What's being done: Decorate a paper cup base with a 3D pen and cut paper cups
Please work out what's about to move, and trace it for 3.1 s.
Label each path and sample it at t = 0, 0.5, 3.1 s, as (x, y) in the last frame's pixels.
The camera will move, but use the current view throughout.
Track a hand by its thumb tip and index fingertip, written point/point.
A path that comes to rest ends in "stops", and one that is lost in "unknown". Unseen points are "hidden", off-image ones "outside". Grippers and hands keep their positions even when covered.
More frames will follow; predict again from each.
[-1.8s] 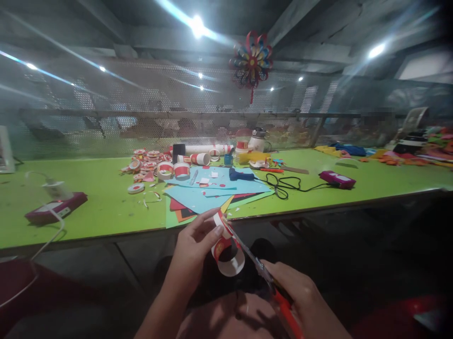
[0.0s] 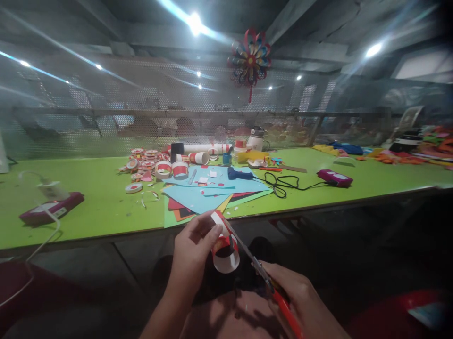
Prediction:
red and white paper cup: (225, 248) (228, 249) (244, 239)
red-handled scissors: (268, 282) (268, 284) (284, 268)
left hand: (224, 226)/(216, 214) (224, 227)/(218, 216) (249, 210)/(240, 194)
right hand: (262, 297)/(246, 278) (263, 294)/(246, 279) (284, 285)/(265, 258)

